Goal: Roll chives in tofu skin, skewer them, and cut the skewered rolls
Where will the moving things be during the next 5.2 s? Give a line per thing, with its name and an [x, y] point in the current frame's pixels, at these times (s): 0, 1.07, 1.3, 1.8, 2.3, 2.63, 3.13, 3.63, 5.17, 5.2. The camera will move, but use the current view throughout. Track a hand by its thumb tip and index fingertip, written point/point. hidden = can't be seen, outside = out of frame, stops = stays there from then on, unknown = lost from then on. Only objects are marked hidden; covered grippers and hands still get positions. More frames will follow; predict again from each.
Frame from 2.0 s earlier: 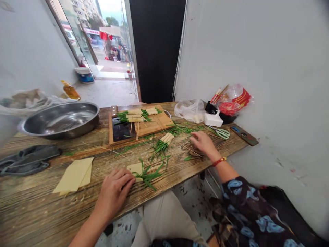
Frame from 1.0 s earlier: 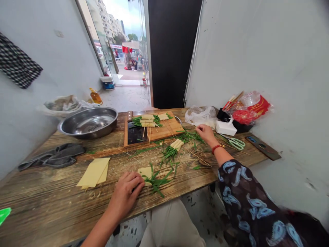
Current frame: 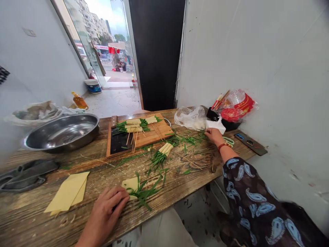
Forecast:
tofu skin sheet wrapping chives: [131, 186] [131, 186] [129, 191] [126, 197] [126, 195] [126, 194] [126, 195] [125, 198] hidden hidden
small bunch of green chives: [144, 193] [144, 193] [144, 197] [138, 199] [138, 207] [138, 205] [134, 204] [133, 207] hidden hidden
thin bamboo skewer: [218, 140] [222, 152] stops
left hand: [130, 200]/[130, 199] [130, 199]/[130, 199] [129, 200]/[129, 203] [129, 206]/[128, 209] [126, 209]/[130, 190] [127, 208]/[129, 196] [128, 208]/[128, 208] [127, 208]/[127, 213] unknown
right hand: [206, 133]/[205, 133] [201, 138]/[202, 139] [205, 132]/[206, 135] [133, 191]/[135, 196] [131, 197]/[133, 202] [133, 197]/[128, 194] [130, 212]/[127, 201] [128, 203]/[128, 203] outside unknown

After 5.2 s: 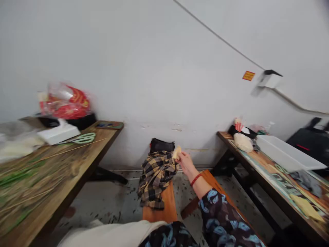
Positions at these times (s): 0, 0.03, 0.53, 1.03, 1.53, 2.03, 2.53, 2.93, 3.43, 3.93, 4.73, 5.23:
scrap of tofu skin: [177, 152] [184, 153] hidden hidden hidden hidden hidden hidden hidden hidden hidden hidden
right hand: [176, 153]/[178, 154] [183, 152]/[185, 153] unknown

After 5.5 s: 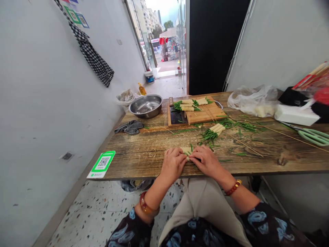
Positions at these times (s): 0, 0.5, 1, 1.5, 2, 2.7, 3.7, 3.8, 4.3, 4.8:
small bunch of green chives: [199, 159] [200, 159] hidden hidden hidden [175, 154] hidden hidden [199, 152] [196, 154]
left hand: [187, 160]/[187, 159] [189, 158]/[186, 161] [187, 158]/[187, 157] [187, 157]/[186, 158] [188, 157]/[186, 159] [174, 146]/[176, 145] [188, 156]/[187, 154] stops
right hand: [190, 158]/[189, 159] [199, 150]/[195, 150] [190, 158]/[190, 158] [191, 157]/[190, 158] [192, 152]/[191, 154] [190, 156]/[189, 156] [190, 154]/[189, 154] [192, 151]/[190, 150] [195, 142]/[196, 143] [191, 156]/[190, 153]

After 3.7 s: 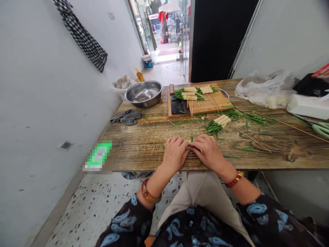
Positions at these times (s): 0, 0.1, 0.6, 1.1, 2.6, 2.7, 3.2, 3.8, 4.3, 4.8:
left hand: [189, 150]/[188, 148] [189, 150]/[187, 149] [189, 149]/[187, 149] [189, 149]/[187, 149] [186, 144]/[185, 145] [186, 144]/[184, 146] [183, 143]/[183, 143] [184, 145]/[184, 145] [184, 147]/[186, 146] [184, 146]/[188, 139]
right hand: [191, 149]/[189, 148] [193, 145]/[191, 144] [196, 135]/[198, 136] [192, 150]/[191, 147] [190, 144]/[192, 146] [190, 144]/[191, 145] [189, 143]/[188, 144] [190, 144]/[190, 146] [190, 146]/[191, 148] [191, 145]/[186, 140]

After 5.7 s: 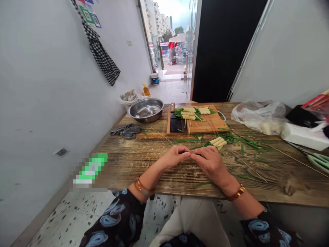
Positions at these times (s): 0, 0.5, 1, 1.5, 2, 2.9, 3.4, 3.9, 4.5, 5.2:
tofu skin sheet wrapping chives: [190, 154] [188, 144] [188, 147] [190, 143] [189, 143] [188, 143] [188, 143] [188, 143] [188, 142] [186, 142]
small bunch of green chives: hidden [201, 142] [199, 148] [201, 146] [202, 142] [201, 142] [200, 141] [201, 141] [199, 139] [198, 137]
skewer of tofu and chive rolls: [218, 143] [218, 143] [218, 143] [218, 143] [218, 143] [218, 143] [218, 143] [218, 143] [218, 143] [195, 158]
thin bamboo skewer: [298, 161] [298, 161] [298, 161] [298, 161] [298, 161] [319, 174] [258, 142] [242, 148] [278, 175] [278, 175]
left hand: [193, 155]/[192, 157] [189, 148]/[191, 147] [190, 149]/[190, 148] [192, 145]/[191, 144] [190, 145]/[190, 144] [190, 145]/[190, 144] [189, 145]/[189, 144] [190, 145]/[189, 144] [190, 144]/[189, 142] [188, 144]/[188, 142]
right hand: [195, 158]/[191, 158] [207, 141]/[203, 137] [193, 149]/[190, 144] [194, 145]/[192, 141] [250, 140]/[245, 136] [285, 152]/[285, 154] [262, 144]/[258, 142] [242, 148]/[238, 146] [229, 149]/[228, 150] [209, 168]/[201, 163]

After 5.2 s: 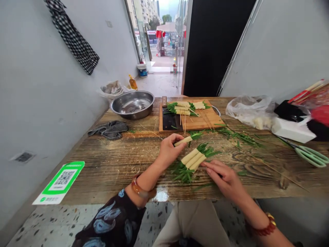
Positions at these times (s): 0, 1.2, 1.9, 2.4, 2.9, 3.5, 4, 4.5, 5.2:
tofu skin sheet wrapping chives: [183, 141] [183, 140] [185, 142] [187, 142] [190, 145] [192, 145] [190, 146] [190, 147] [189, 149]
skewer of tofu and chive rolls: [193, 159] [194, 157] [194, 157] [195, 156] [196, 155] [197, 153] [194, 153] stops
thin bamboo skewer: [278, 173] [278, 173] [278, 173] [278, 173] [278, 173] [278, 173] [278, 173] [277, 171] [218, 176]
left hand: [186, 144]/[185, 142] [185, 143]/[184, 141] [186, 145]/[186, 143] [189, 147]/[188, 142] [192, 150]/[192, 146] [192, 147]/[192, 146] [187, 148]/[187, 148] [192, 161]/[186, 147] [186, 161]/[185, 151]
right hand: [210, 170]/[201, 165] [207, 168]/[199, 161] [206, 167]/[199, 162] [207, 167]/[199, 163] [207, 166]/[199, 162] [204, 161]/[198, 159] [200, 161]/[197, 161] [256, 159]/[253, 154] [226, 183]/[215, 173]

